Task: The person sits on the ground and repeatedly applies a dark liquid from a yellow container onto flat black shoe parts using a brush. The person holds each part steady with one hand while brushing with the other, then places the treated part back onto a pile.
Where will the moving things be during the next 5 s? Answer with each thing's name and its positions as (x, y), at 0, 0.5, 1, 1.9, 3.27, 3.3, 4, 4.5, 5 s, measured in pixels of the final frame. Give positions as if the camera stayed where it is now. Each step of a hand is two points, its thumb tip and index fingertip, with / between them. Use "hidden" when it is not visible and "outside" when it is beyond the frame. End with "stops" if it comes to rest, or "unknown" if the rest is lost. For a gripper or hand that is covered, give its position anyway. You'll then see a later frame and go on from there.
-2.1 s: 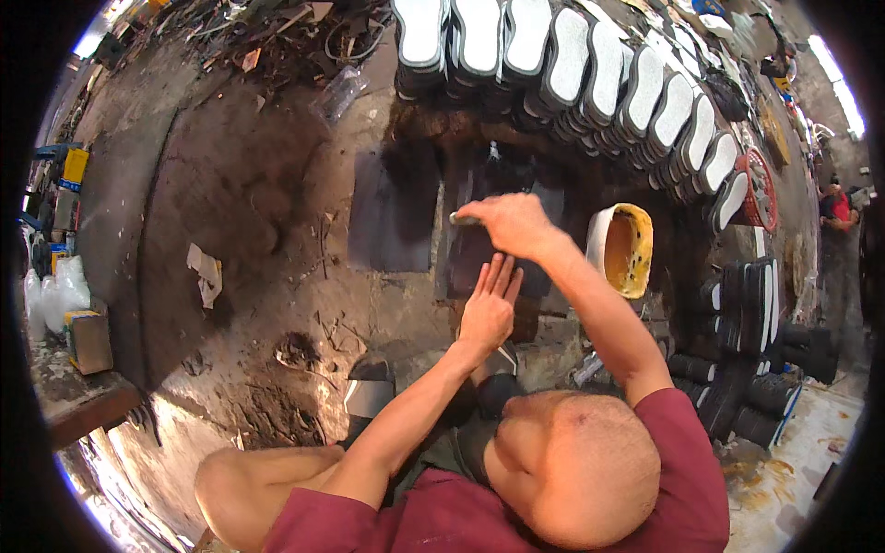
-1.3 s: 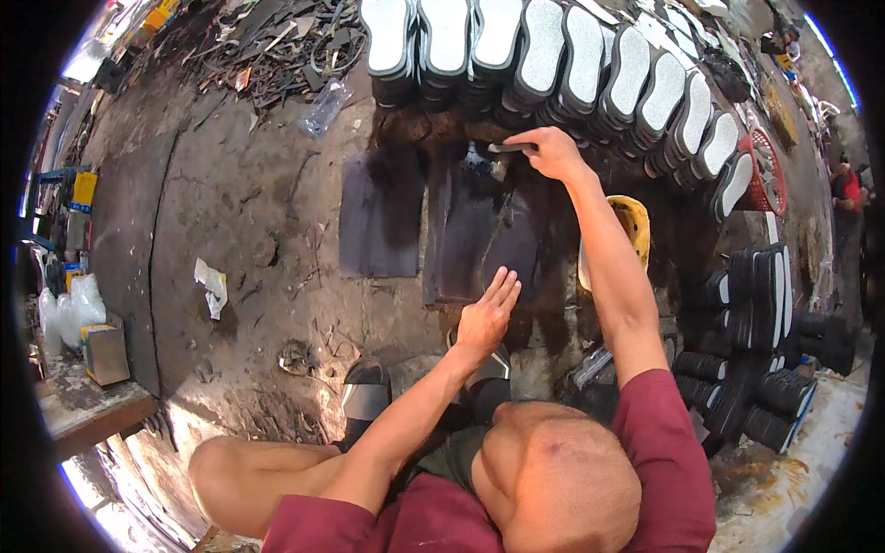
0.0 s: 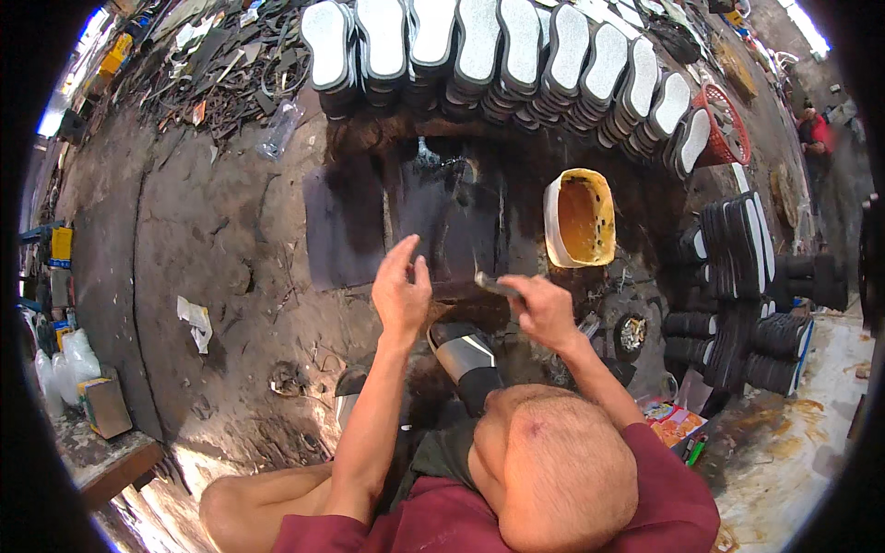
wide flat glue brush: (495, 285) (448, 189) (474, 272) (567, 213) (420, 212) (417, 228) (450, 171) (504, 205) (493, 180)
black rubber sheet: (448, 221) (448, 221) (452, 219) (349, 225) stops
left hand: (420, 261)/(415, 238) (421, 295)/(401, 276) (415, 280)/(408, 267) (319, 255)/(301, 249) (458, 303)/(472, 267) (463, 308)/(476, 272) (472, 291)/(478, 267) (465, 292)/(473, 271) (461, 286)/(474, 253)
right hand: (519, 294)/(508, 273) (466, 193)/(451, 183) (488, 285)/(480, 263) (568, 220)/(579, 200) (443, 207)/(422, 199) (440, 229)/(418, 222) (474, 165)/(445, 164) (521, 208)/(497, 194) (511, 194)/(502, 176)

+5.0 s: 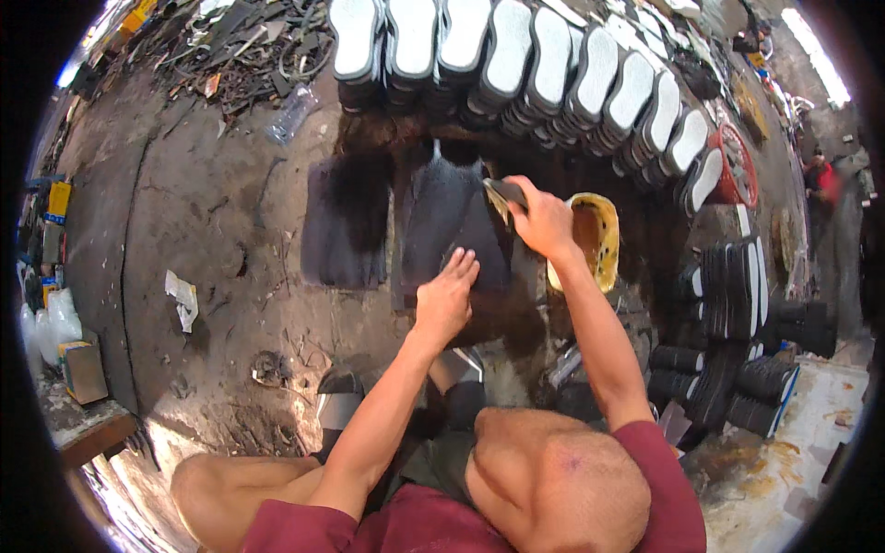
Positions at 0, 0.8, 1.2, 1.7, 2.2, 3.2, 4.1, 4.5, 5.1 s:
wide flat glue brush: (503, 195) (486, 149) (440, 279) (611, 234) (601, 255) (389, 191) (411, 276) (461, 172) (496, 249)
black rubber sheet: (455, 231) (455, 231) (458, 227) (462, 217) (366, 192) (345, 221) stops
left hand: (457, 297)/(475, 266) (468, 308)/(459, 276) (401, 297)/(394, 282) (456, 234)/(421, 226) (339, 205)/(338, 196) (447, 309)/(462, 285) (507, 350)/(521, 325) (463, 306)/(472, 286) (456, 308)/(471, 284)
right hand: (519, 210)/(513, 192) (491, 160)/(485, 145) (461, 293)/(441, 279) (606, 253)/(623, 228) (605, 267)/(618, 252) (410, 195)/(391, 190) (418, 289)/(407, 265) (485, 164)/(460, 157) (514, 258)/(497, 241)

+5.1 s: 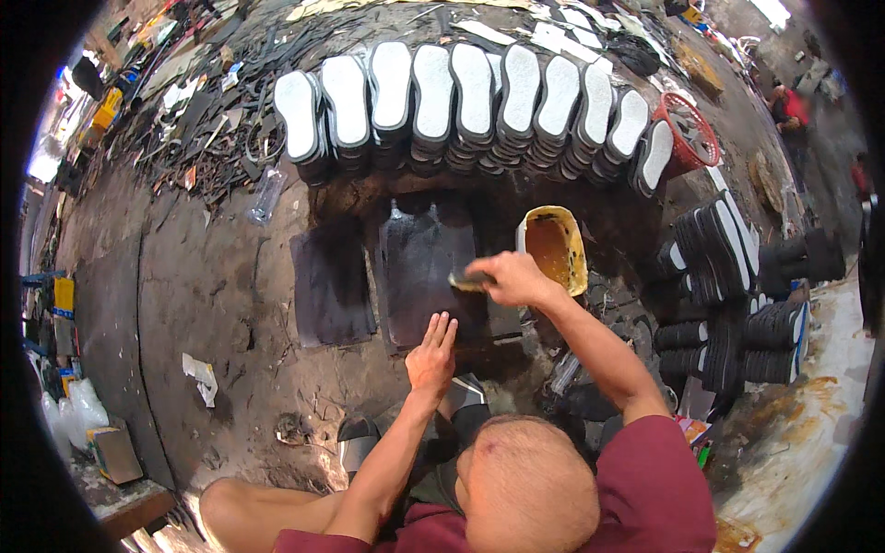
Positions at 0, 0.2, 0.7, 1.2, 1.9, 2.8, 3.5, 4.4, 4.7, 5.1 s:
wide flat glue brush: (470, 281) (476, 269) (462, 341) (417, 264) (429, 349) (401, 295) (505, 260) (463, 245) (314, 329) (312, 336)
black rubber sheet: (431, 272) (431, 272) (431, 272) (431, 272) (432, 270) (422, 262) (420, 259) (331, 283) stops
left hand: (446, 342)/(454, 318) (436, 340)/(448, 312) (397, 313)/(392, 294) (464, 352)/(448, 302) (390, 343)/(377, 321) (374, 324)/(373, 310) (407, 293)/(376, 286) (359, 338)/(338, 333) (473, 343)/(458, 312) (470, 341)/(458, 311)
right hand: (489, 284)/(470, 273) (487, 274)/(477, 259) (485, 348)/(467, 336) (435, 278)/(416, 263) (460, 358)/(433, 338) (423, 304)/(405, 290) (507, 273)/(515, 255) (452, 263)/(456, 237) (329, 331)/(314, 325) (324, 336)/(309, 331)

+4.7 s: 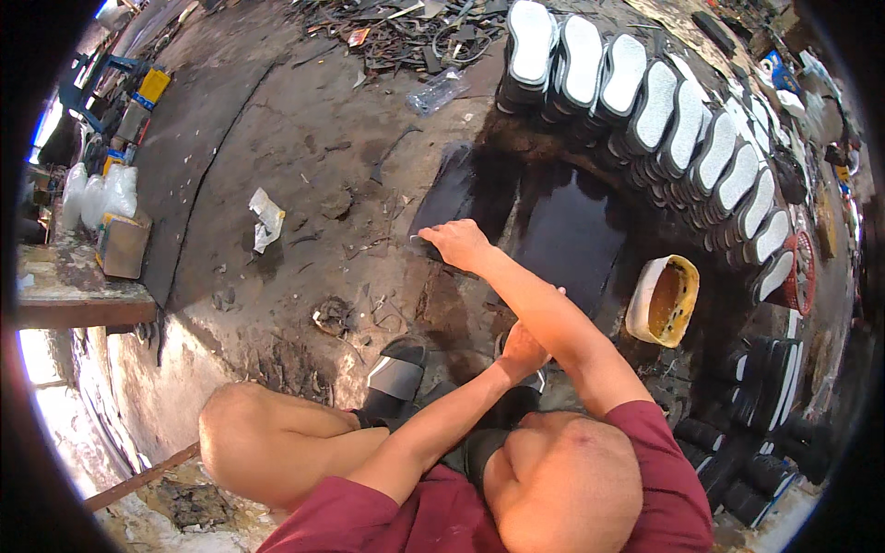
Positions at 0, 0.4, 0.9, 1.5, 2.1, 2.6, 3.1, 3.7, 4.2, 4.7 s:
wide flat glue brush: (422, 236) (421, 242) (684, 294) (681, 360) (610, 221) (498, 266) (525, 263) (588, 206) (597, 273) (610, 240)
left hand: (559, 334)/(565, 300) (560, 332)/(568, 299) (543, 306)/(543, 306) (533, 302)/(530, 309) (532, 309)/(550, 290) (537, 318)/(554, 293) (544, 352)/(564, 332) (543, 332)/(557, 315) (546, 323)/(559, 310) (546, 321)/(564, 302)
right hand: (436, 247)/(424, 234) (433, 249)/(421, 236) (688, 294)/(700, 283) (686, 370)/(694, 352) (620, 218)/(624, 211) (529, 261)/(505, 262) (545, 280)/(527, 263) (608, 213)/(591, 199) (613, 284)/(602, 271) (613, 252)/(613, 234)

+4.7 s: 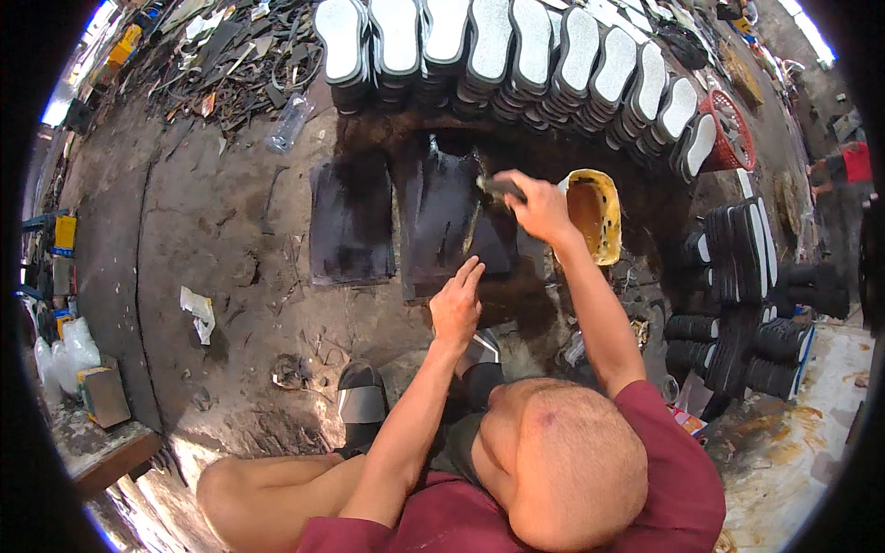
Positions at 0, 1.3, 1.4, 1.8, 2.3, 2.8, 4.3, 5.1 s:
wide flat glue brush: (499, 187) (467, 300) (497, 274) (609, 201) (549, 173) (432, 133) (450, 169) (491, 170)
black rubber sheet: (456, 218) (463, 213) (466, 213) (462, 195) (353, 219) stops
left hand: (473, 292)/(481, 267) (416, 289)/(412, 274) (422, 279)/(412, 267) (447, 214)/(438, 205) (412, 266)/(394, 236) (457, 295)/(472, 264) (481, 296)/(491, 281) (473, 281)/(484, 260)
right hand: (508, 198)/(500, 179) (487, 307)/(467, 291) (507, 291)/(500, 265) (610, 215)/(625, 185) (556, 184)/(563, 157) (439, 141)/(438, 126) (475, 159)/(454, 164) (505, 185)/(498, 168)

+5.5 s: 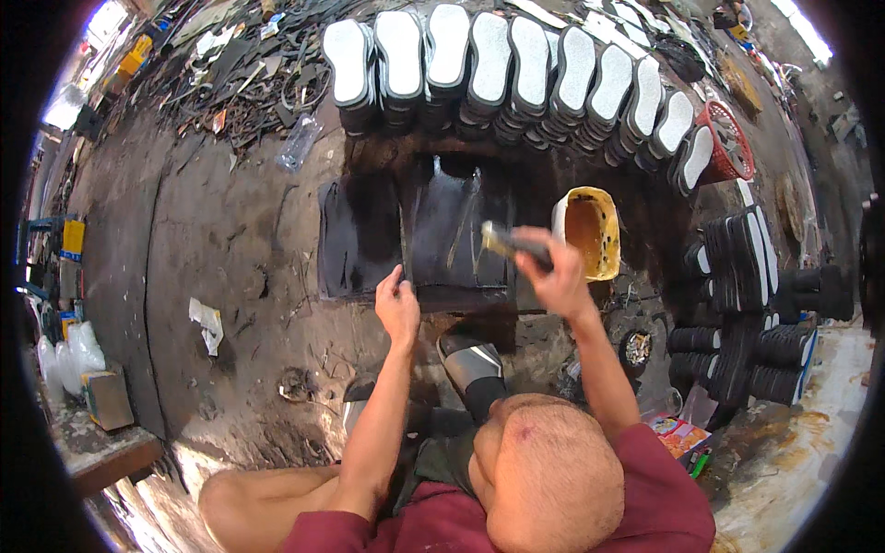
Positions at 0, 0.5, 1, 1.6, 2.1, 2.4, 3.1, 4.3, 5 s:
wide flat glue brush: (513, 245) (461, 205) (470, 286) (574, 235) (474, 158) (444, 164) (478, 178) (418, 254) (403, 315)
black rubber sheet: (462, 229) (460, 231) (463, 228) (373, 207) (359, 236) stops
left hand: (403, 279)/(399, 264) (412, 291)/(411, 278) (417, 280)/(414, 271) (353, 246)/(323, 242) (422, 298)/(441, 306) (420, 270)/(454, 299) (479, 306)/(481, 277) (517, 342)/(518, 324) (521, 353)/(528, 328)
right hand: (513, 259)/(508, 237) (478, 209)/(464, 198) (494, 301)/(478, 282) (568, 250)/(579, 229) (482, 146)/(477, 136) (438, 145)/(445, 146) (483, 160)/(491, 151) (444, 266)/(422, 256) (430, 319)/(414, 304)

